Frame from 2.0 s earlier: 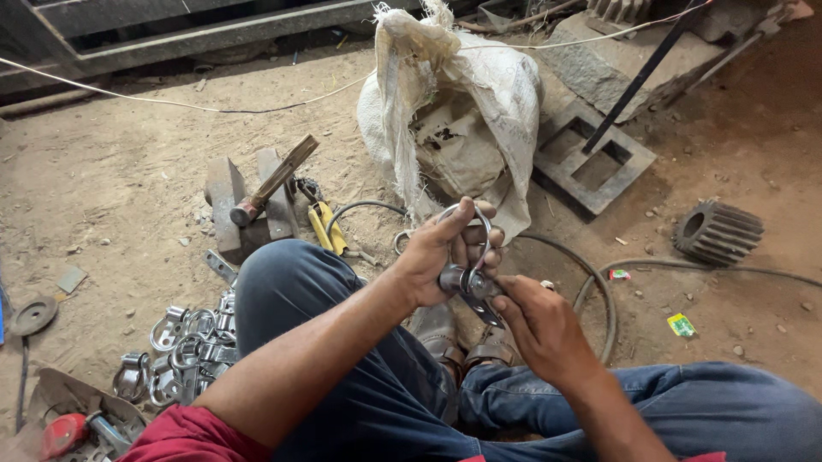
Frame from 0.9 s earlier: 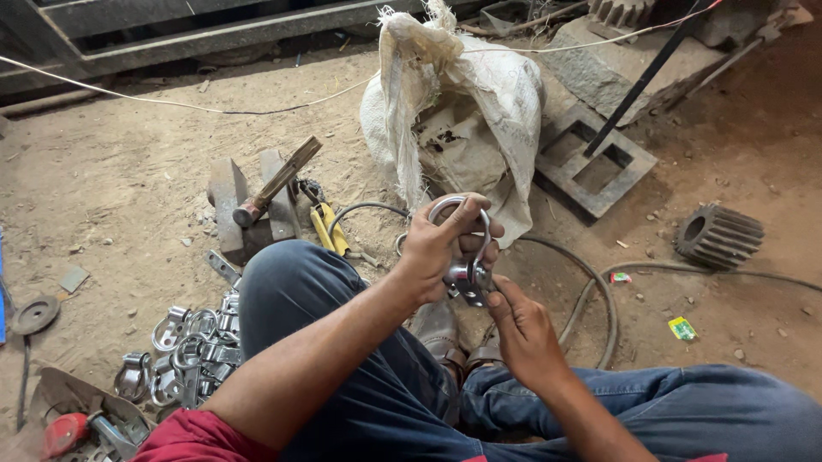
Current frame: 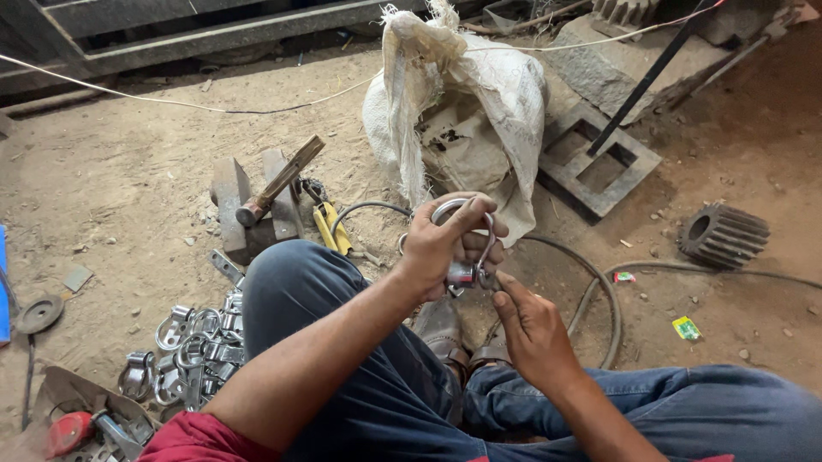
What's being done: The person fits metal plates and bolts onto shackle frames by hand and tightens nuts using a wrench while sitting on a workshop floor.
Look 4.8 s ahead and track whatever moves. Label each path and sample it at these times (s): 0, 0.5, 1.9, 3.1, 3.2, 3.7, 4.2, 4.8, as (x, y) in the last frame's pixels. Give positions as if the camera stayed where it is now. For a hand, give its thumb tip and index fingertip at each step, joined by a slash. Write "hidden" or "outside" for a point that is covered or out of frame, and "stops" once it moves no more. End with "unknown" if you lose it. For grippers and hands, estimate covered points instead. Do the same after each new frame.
chrome shackle with bolted plate: (467, 261) (471, 253) (469, 262) (455, 258) (453, 257) (466, 260) (458, 262) (479, 278)
open-ended steel wrench: (496, 287) (477, 294) (497, 288) (504, 294) (512, 286) (581, 285) (506, 285) (507, 304)
left hand: (475, 203)/(490, 206) (502, 221)/(512, 230) (483, 202)/(486, 201) (416, 174)/(474, 188) (429, 186)/(483, 198) (446, 203)/(494, 216) (440, 181)/(474, 194) (467, 200)/(513, 216)
right hand: (497, 291)/(495, 271) (491, 298)/(478, 287) (496, 289)/(486, 279) (486, 298)/(475, 303) (508, 286)/(484, 293) (610, 256)/(559, 255) (509, 286)/(503, 304) (504, 305)/(517, 302)

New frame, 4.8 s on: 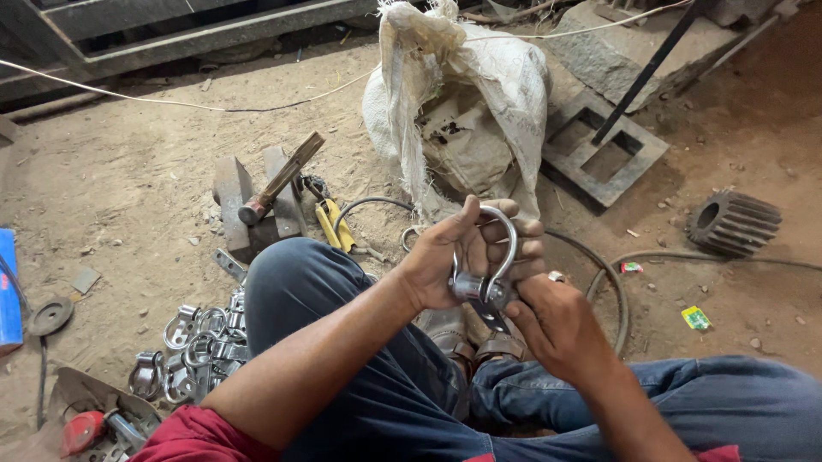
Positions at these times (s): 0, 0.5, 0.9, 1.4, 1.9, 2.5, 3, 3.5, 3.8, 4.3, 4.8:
chrome shackle with bolted plate: (479, 275) (480, 272) (472, 256) (465, 253) (458, 247) (484, 270) (453, 254) (451, 261) (450, 257) (472, 278) (478, 258)
open-ended steel wrench: (509, 300) (506, 297) (498, 283) (491, 283) (538, 284) (518, 286) (518, 282) (504, 287) (500, 289) (525, 276) (547, 283)
left hand: (465, 196)/(512, 210) (492, 203)/(498, 210) (482, 190)/(491, 189) (478, 190)/(488, 189) (432, 167)/(474, 180) (507, 250)/(503, 225) (428, 178)/(471, 188) (427, 180)/(472, 197) (419, 174)/(462, 189) (485, 242)/(487, 231) (483, 251)/(495, 243)
right hand: (506, 301)/(519, 298) (501, 293)/(499, 285) (502, 279)/(489, 292) (497, 282)/(491, 309) (493, 289)/(506, 269) (511, 281)/(495, 298) (488, 291)/(478, 284) (466, 302)/(492, 267) (471, 310)/(477, 284) (503, 277)/(479, 283) (576, 255)/(511, 257)

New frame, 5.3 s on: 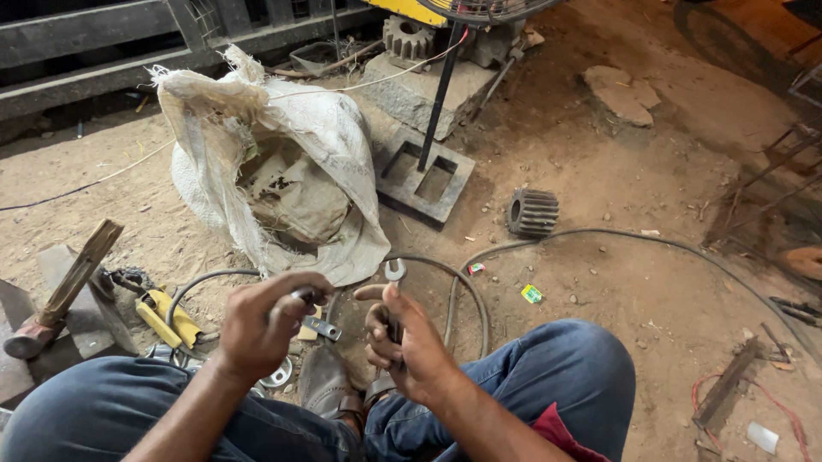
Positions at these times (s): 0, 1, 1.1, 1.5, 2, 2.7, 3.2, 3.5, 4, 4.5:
chrome shackle with bolted plate: (303, 305) (300, 326) (296, 322) (276, 316) (299, 329) (294, 328) (298, 317) stops
open-ended steel wrench: (394, 312) (373, 315) (363, 320) (358, 329) (354, 333) (352, 331) (387, 321) (511, 265) (493, 333) (371, 315)
left hand: (296, 293)/(327, 284) (254, 254)/(299, 257) (244, 251)/(291, 252) (200, 244)/(256, 244) (291, 286)/(312, 268) (239, 251)/(288, 254) (239, 247)/(289, 243) (236, 244)/(286, 245) stops
right hand: (395, 285)/(362, 298) (336, 342)/(348, 317) (331, 352)/(340, 323) (334, 345)/(327, 336) (327, 354)/(323, 351) (321, 381)/(333, 330) (372, 306)/(358, 304) (499, 258)/(469, 254) (390, 336)/(375, 325) (362, 328)/(351, 324)

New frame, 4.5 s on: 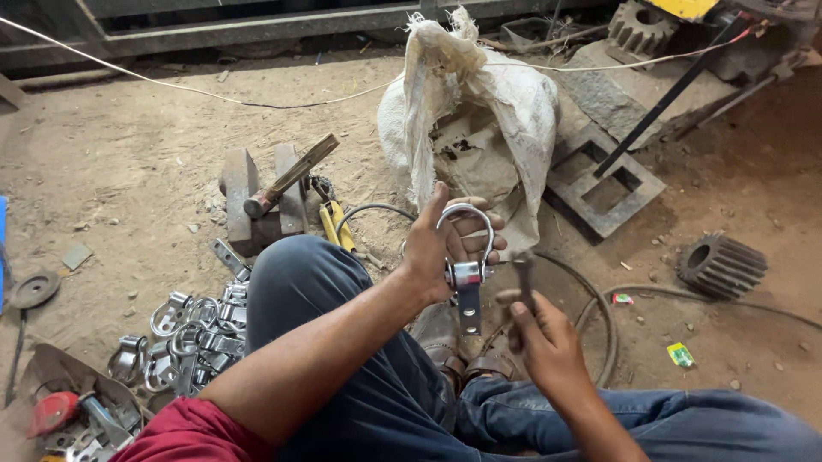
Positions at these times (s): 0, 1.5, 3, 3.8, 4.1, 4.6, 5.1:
chrome shackle with bolted plate: (466, 271) (457, 272) (464, 285) (486, 273) (463, 298) (462, 284) (464, 266)
open-ended steel wrench: (528, 295) (498, 321) (485, 372) (590, 266) (544, 317) (522, 353) (541, 331)
left hand: (437, 185)/(483, 203) (422, 179)/(471, 201) (447, 187)/(482, 210) (476, 240)/(520, 256) (462, 219)/(511, 248) (453, 191)/(487, 215) (448, 189)/(482, 204)
right hand: (516, 303)/(503, 296) (516, 330)/(509, 318) (498, 364)/(488, 373) (617, 283)/(593, 284) (578, 298)/(563, 308) (531, 349)/(533, 362) (519, 332)/(521, 341)

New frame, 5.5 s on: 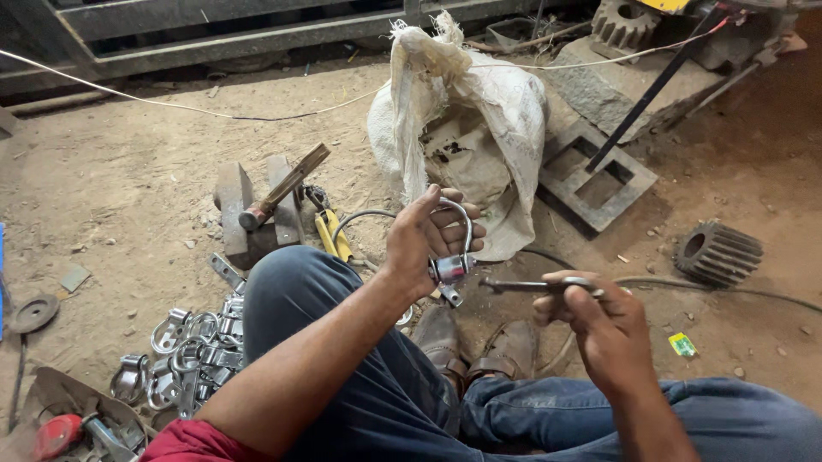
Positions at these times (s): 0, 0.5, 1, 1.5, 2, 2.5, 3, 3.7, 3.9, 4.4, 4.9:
chrome shackle with bolted plate: (450, 258) (447, 257) (453, 265) (473, 278) (481, 288) (471, 282) (460, 265) (460, 239) (468, 246) (448, 273) (455, 250)
open-ended steel wrench: (537, 286) (503, 305) (499, 302) (509, 312) (512, 315) (518, 313) (500, 303) (563, 299) (583, 292) (563, 298) (526, 310)
left hand: (431, 186)/(458, 194) (428, 190)/(452, 190) (435, 192)/(466, 199) (461, 199)/(492, 215) (472, 206)/(501, 224) (463, 196)/(494, 217) (438, 189)/(476, 208) (423, 195)/(479, 211) (448, 219)/(488, 230) (415, 183)/(466, 209) (426, 188)/(478, 214)
right hand: (573, 296)/(554, 286) (515, 329)/(504, 297) (510, 310)/(496, 310) (500, 319)/(520, 329) (502, 324)/(527, 330) (509, 317)/(526, 321) (506, 310)/(501, 304) (563, 287)/(556, 308) (581, 280)/(567, 300) (565, 284)/(547, 304) (528, 294)/(517, 329)

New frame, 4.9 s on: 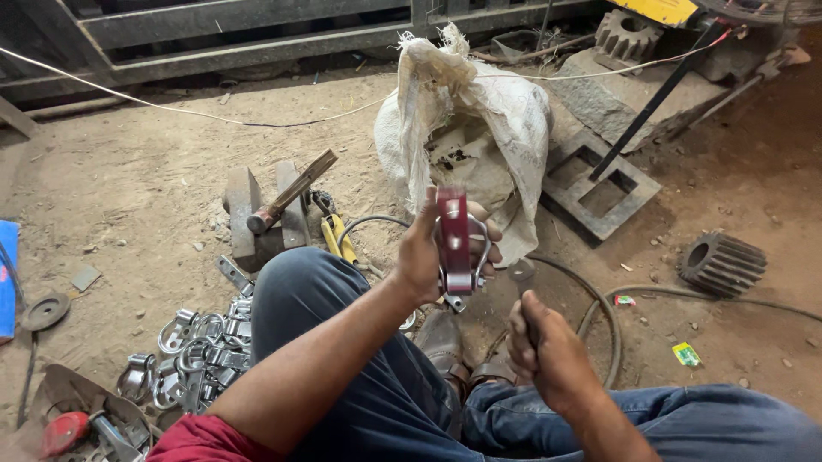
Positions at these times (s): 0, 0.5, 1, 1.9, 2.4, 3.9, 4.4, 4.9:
chrome shackle with bolted plate: (457, 250) (467, 254) (460, 283) (465, 273) (467, 281) (461, 262) (489, 265) (483, 261)
open-ended steel wrench: (528, 309) (536, 307) (534, 311) (500, 308) (502, 313) (531, 293) (532, 300) (577, 290)
left hand: (429, 189)/(480, 215) (443, 201)/(494, 226) (443, 214)/(485, 232) (443, 199)/(474, 212) (455, 200)/(484, 219) (458, 194)/(480, 199) (490, 211)/(505, 220) (487, 222)/(512, 225)
right hand: (530, 294)/(520, 329) (547, 288)/(524, 320) (548, 288)/(519, 320) (503, 313)/(500, 325) (501, 315)/(504, 322) (535, 300)/(514, 309) (543, 293)/(531, 322) (584, 283)/(563, 307)

